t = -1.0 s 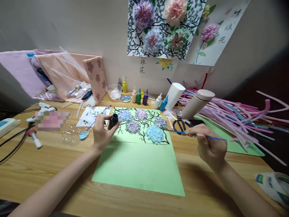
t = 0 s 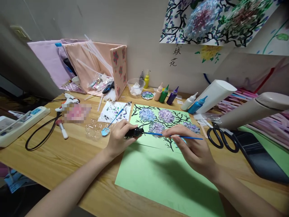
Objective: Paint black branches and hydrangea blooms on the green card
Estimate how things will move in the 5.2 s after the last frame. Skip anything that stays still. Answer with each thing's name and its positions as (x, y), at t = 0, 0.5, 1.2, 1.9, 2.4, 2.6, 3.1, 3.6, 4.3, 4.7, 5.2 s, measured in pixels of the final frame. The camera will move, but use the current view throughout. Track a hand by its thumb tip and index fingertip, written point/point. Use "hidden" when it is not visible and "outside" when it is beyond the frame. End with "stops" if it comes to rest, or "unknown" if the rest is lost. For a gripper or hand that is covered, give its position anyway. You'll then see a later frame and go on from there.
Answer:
small black paint bottle: (134, 133) (136, 135) (134, 133) (128, 128) (129, 129) (129, 128) (129, 129) (129, 129) (134, 132) (136, 134) (136, 135)
thin blue paintbrush: (171, 136) (168, 137) (183, 135) (165, 134) (164, 134) (164, 134) (171, 131) (174, 129) (184, 135) (172, 139) (179, 139)
left hand: (139, 134)/(137, 127) (143, 138)/(140, 129) (142, 137)/(137, 129) (136, 129)/(130, 123) (136, 130)/(131, 124) (136, 130)/(131, 124) (136, 130)/(131, 124) (137, 130)/(132, 124) (136, 132)/(136, 126) (139, 135)/(138, 129) (141, 138)/(138, 129)
right hand: (173, 136)/(165, 136) (169, 138)/(160, 137) (183, 136)/(173, 135) (170, 128)/(166, 135) (166, 129)/(163, 136) (168, 128)/(165, 136) (172, 126)/(171, 134) (174, 125)/(173, 131) (188, 137)/(179, 137) (174, 141)/(166, 141) (179, 140)/(169, 139)

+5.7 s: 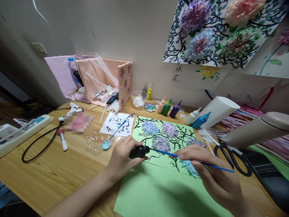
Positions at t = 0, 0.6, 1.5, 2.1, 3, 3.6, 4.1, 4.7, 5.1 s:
small black paint bottle: (139, 152) (140, 151) (139, 149) (136, 146) (137, 147) (138, 149) (139, 150) (134, 147) (136, 148)
thin blue paintbrush: (191, 160) (183, 162) (178, 161) (194, 159) (190, 158) (194, 152) (195, 153) (202, 155) (175, 154)
left hand: (146, 157)/(142, 146) (142, 152)/(143, 144) (136, 149)/(142, 143) (138, 147)/(138, 139) (138, 148)/(141, 140) (143, 152)/(142, 143) (143, 152)/(143, 143) (142, 150)/(138, 142) (143, 151)/(139, 142)
right hand: (192, 164)/(182, 161) (184, 164)/(174, 162) (181, 165)/(170, 161) (198, 163)/(187, 161) (193, 162)/(182, 159) (199, 153)/(189, 154) (200, 154)/(190, 156) (203, 152)/(196, 158) (179, 153)/(173, 156)

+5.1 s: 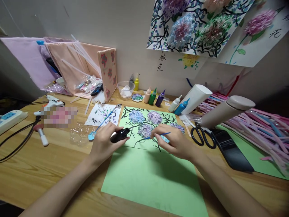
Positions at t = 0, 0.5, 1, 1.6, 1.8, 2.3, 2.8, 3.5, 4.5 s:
small black paint bottle: (120, 136) (120, 135) (118, 134) (118, 134) (118, 134) (118, 134) (118, 134) (111, 128) (113, 130)
thin blue paintbrush: (154, 137) (155, 136) (154, 137) (157, 134) (157, 133) (158, 133) (158, 133) (153, 141) (152, 138)
left hand: (126, 138)/(122, 130) (126, 137)/(122, 130) (124, 135)/(120, 129) (125, 135)/(121, 129) (125, 135)/(121, 129) (125, 136)/(121, 128) (125, 136)/(121, 129) (119, 128)/(113, 123) (121, 132)/(116, 126)
right hand: (156, 135)/(152, 139) (157, 134)/(153, 138) (156, 134)/(154, 139) (158, 132)/(155, 136) (158, 131)/(155, 136) (159, 131)/(157, 134) (159, 129)/(157, 133) (154, 140)/(148, 144) (153, 136)/(149, 140)

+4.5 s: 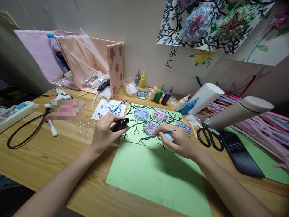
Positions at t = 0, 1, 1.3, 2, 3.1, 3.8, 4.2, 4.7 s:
small black paint bottle: (120, 125) (125, 128) (126, 130) (127, 131) (127, 131) (125, 129) stops
thin blue paintbrush: (158, 135) (170, 132) (163, 136) (166, 135) (176, 130) (157, 135) stops
left hand: (127, 127)/(122, 121) (128, 129)/(128, 123) (128, 131)/(130, 124) (129, 133)/(131, 126) (131, 134)/(130, 125) (130, 131)/(128, 123) stops
right hand: (160, 133)/(155, 136) (174, 134)/(165, 134) (167, 138)/(157, 137) (170, 136)/(160, 136) (181, 128)/(171, 132) (159, 131)/(156, 138) (158, 132)/(155, 139) (160, 130)/(157, 136)

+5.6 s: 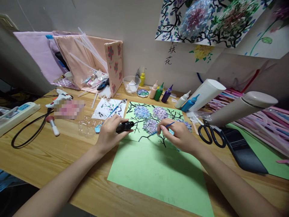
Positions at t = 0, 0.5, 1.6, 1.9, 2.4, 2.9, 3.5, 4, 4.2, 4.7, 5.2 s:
thin blue paintbrush: (161, 130) (164, 129) (166, 127) (168, 127) (196, 116) (158, 135) (157, 136) (171, 130) (166, 131) (175, 127) (157, 131)
right hand: (162, 126)/(159, 133) (164, 125)/(162, 132) (168, 123)/(166, 128) (168, 126)/(166, 131) (206, 104)/(191, 117) (158, 135)/(153, 137) (158, 136)/(154, 138) (177, 130)/(164, 131) (171, 132)/(159, 132) (184, 126)/(169, 129) (159, 127)/(154, 134)

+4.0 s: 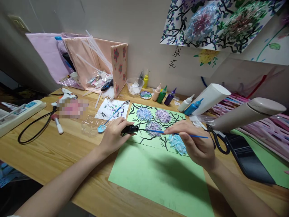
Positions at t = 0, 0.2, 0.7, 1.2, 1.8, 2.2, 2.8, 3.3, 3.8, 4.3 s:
thin blue paintbrush: (175, 134) (169, 134) (179, 131) (159, 133) (160, 133) (160, 136) (166, 136) (178, 133) (165, 132) (164, 132)
right hand: (181, 134)/(167, 134) (174, 135)/(162, 135) (188, 130)/(173, 132) (162, 129)/(156, 136) (163, 131)/(158, 135) (161, 133)/(157, 138) (172, 137)/(160, 136) (191, 131)/(174, 134) (171, 123)/(164, 135) (168, 126)/(162, 136)

